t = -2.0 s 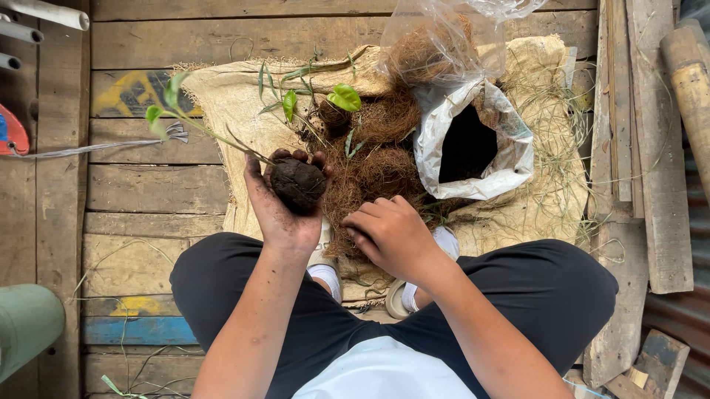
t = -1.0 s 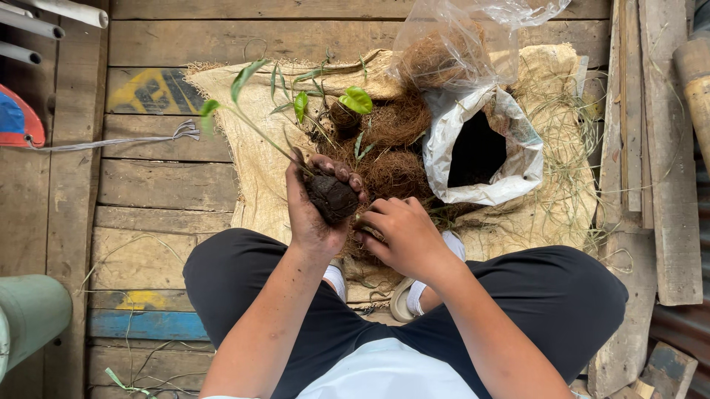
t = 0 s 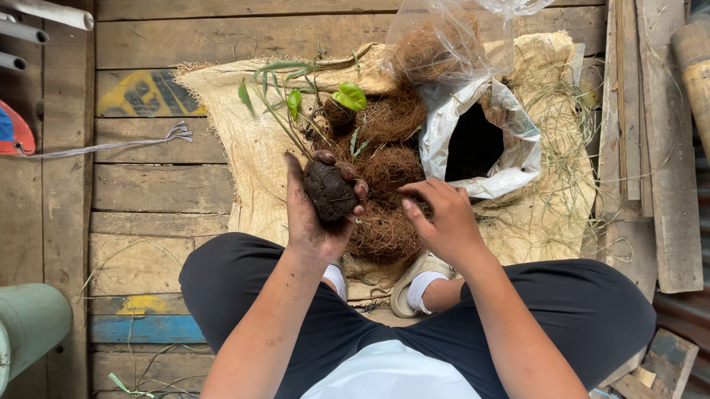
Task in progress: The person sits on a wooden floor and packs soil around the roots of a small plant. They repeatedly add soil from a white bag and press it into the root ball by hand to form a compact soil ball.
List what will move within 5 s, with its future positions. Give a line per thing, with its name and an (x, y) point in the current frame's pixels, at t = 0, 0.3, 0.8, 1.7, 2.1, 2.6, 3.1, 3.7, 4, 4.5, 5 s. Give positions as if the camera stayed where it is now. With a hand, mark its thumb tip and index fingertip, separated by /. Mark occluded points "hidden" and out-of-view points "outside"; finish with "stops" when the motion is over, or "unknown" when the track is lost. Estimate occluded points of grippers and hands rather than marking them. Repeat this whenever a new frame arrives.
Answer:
small plant with dark soil root ball: (328, 191) (335, 194) (350, 184) (354, 186) (357, 181) (363, 175) (359, 182) (367, 186) stops
handful of dark soil: hidden hidden hidden hidden hidden (480, 146) (490, 142) (478, 142) (475, 140) (483, 132) (483, 135)
left hand: (286, 154)/(329, 161) (300, 156)/(336, 167) (298, 153)/(348, 163) (349, 175)/(350, 173) (353, 169)/(354, 164) (361, 159)/(360, 150) (358, 165)/(357, 157) (368, 171)/(367, 162) stops
right hand: (405, 205)/(404, 191) (431, 223)/(431, 203) (477, 158)/(486, 147) (463, 91)/(475, 81) (488, 104)/(490, 105) (472, 142)/(491, 135) (484, 132)/(500, 125) (475, 141)/(488, 128) (473, 137)/(479, 124) (478, 119)/(487, 108) (490, 127)/(492, 123)

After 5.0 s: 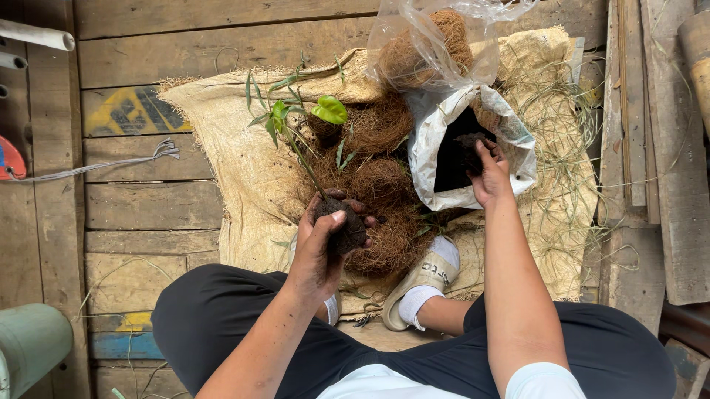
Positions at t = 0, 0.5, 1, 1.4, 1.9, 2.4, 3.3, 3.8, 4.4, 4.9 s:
small plant with dark soil root ball: (339, 225) (334, 232) (328, 234) (329, 235) (329, 232) (326, 230) (345, 224) (342, 232) (361, 227) (360, 232)
handful of dark soil: (472, 151) (484, 146) (499, 159) (502, 171) (488, 156) (480, 161) (511, 144) (525, 132) (404, 220) (396, 229)
left hand: (340, 213)/(340, 197) (311, 212)/(330, 199) (293, 211)/(327, 202) (295, 211)/(328, 203) (292, 208)/(329, 201) (292, 206)/(327, 198) (311, 206)/(352, 198) (319, 215)/(346, 188) (340, 211)/(353, 192) (325, 218)/(352, 194)
right hand: (477, 143)/(481, 138) (493, 133)/(491, 126) (532, 137)/(506, 138) (529, 149)/(514, 158) (519, 142)/(493, 140) (499, 139)/(484, 143) (505, 154)/(510, 128) (539, 124)/(535, 96) (397, 234)/(395, 189) (375, 238)/(368, 198)

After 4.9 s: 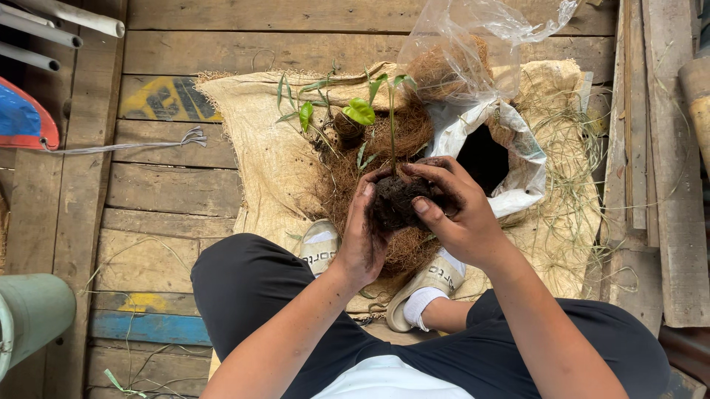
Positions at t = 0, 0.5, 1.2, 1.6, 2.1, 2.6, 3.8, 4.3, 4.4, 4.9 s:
small plant with dark soil root ball: (397, 201) (393, 199) (394, 213) (389, 217) (393, 215) (380, 240) (351, 183) (340, 192) stops
left hand: (367, 185)/(390, 171) (373, 192)/(379, 171) (370, 199)/(394, 180) (377, 211)/(392, 188) (381, 213)/(385, 179) (383, 230)/(389, 210) (310, 165)/(365, 152) (280, 169)/(347, 153) (297, 167)/(355, 157) (305, 180)/(344, 162)
right hand: (414, 203)/(409, 169) (410, 196)/(420, 164) (421, 221)/(404, 184) (415, 229)/(405, 175) (423, 230)/(411, 173) (415, 271)/(409, 186) (344, 218)/(359, 152) (338, 224)/(352, 164) (339, 227)/(351, 170) (350, 212)/(352, 169)

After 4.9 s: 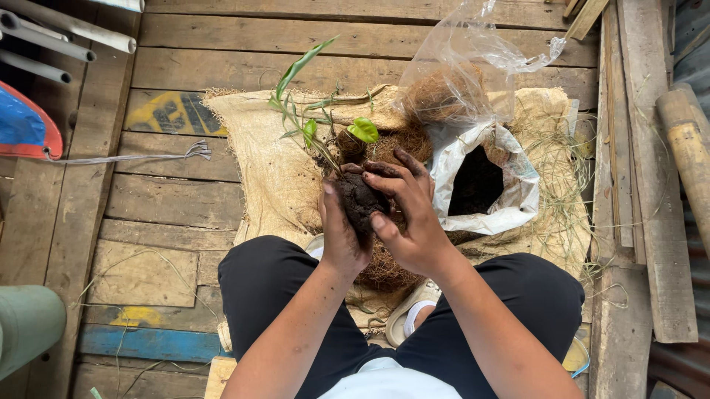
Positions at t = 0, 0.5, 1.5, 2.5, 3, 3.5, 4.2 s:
small plant with dark soil root ball: (361, 201) (367, 202) (390, 217) (395, 224) (393, 225) (373, 210) (375, 189)
left hand: (325, 187)/(359, 172) (330, 193)/(362, 167) (390, 232)/(391, 196) (375, 229)/(394, 206) (375, 219)/(388, 203) (348, 196)/(373, 190) (338, 180)/(367, 161)
right hand: (368, 217)/(369, 178) (371, 219)/(377, 182) (410, 219)/(398, 184) (415, 213)/(396, 178) (413, 209)/(387, 182) (406, 208)/(401, 180) (371, 214)/(392, 163)

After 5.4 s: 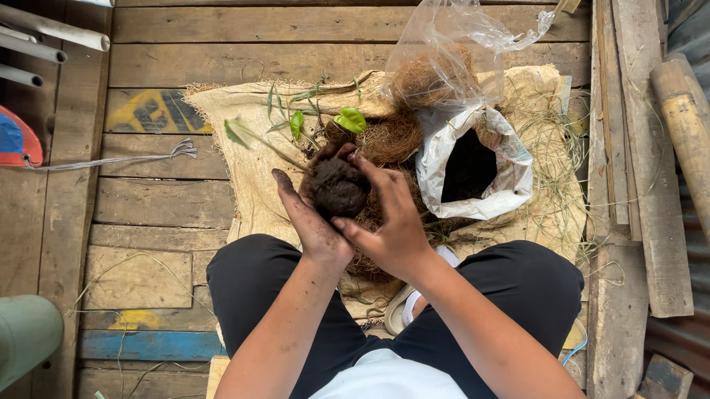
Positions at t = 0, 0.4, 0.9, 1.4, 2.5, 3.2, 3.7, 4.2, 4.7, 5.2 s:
small plant with dark soil root ball: (338, 188) (326, 195) (320, 197) (314, 197) (336, 200) (405, 178) (414, 203) (411, 224) (414, 199) (419, 191)
left hand: (272, 174)/(329, 148) (263, 174)/(317, 165) (258, 178)/(312, 167) (246, 181)/(303, 166) (265, 204)/(332, 183) (327, 198)/(363, 145) (398, 203)/(399, 156) (399, 231)/(407, 153) (412, 218)/(397, 158) (419, 217)/(407, 185)
right hand: (335, 222)/(361, 158) (355, 213)/(355, 179) (348, 230)/(337, 202) (342, 245)/(339, 201) (350, 248)/(350, 206) (428, 181)/(421, 148) (450, 181)/(410, 172) (427, 218)/(399, 185) (451, 190)/(414, 163) (450, 183)/(428, 159)

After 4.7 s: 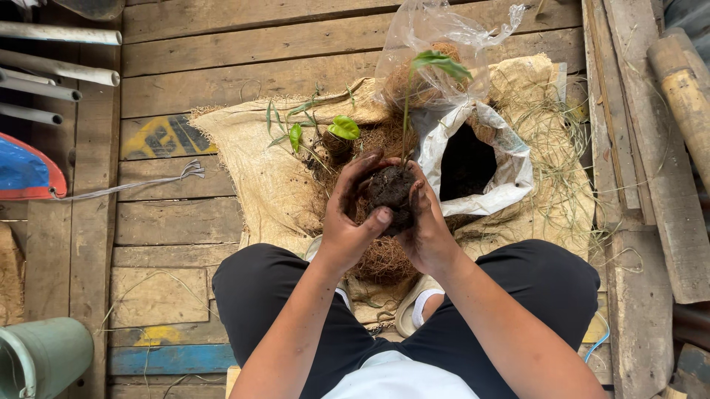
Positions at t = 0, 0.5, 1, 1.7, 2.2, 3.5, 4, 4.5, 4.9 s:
small plant with dark soil root ball: (393, 196) (397, 188) (401, 186) (410, 197) (404, 206) (407, 191) (392, 199) (389, 184) (397, 184)
left hand: (388, 214)/(374, 159) (399, 213)/(383, 184) (397, 205)/(393, 188) (411, 229)/(401, 182) (411, 253)/(398, 193) (405, 234)/(376, 160) (406, 251)/(374, 150) (397, 218)/(371, 156) (411, 235)/(369, 158)
right hand: (424, 184)/(393, 162) (426, 178)/(406, 157) (429, 174)/(408, 156) (427, 180)/(402, 164) (421, 196)/(396, 179) (428, 178)/(400, 159) (405, 188)/(382, 167) (425, 176)/(393, 155) (417, 177)/(395, 153)

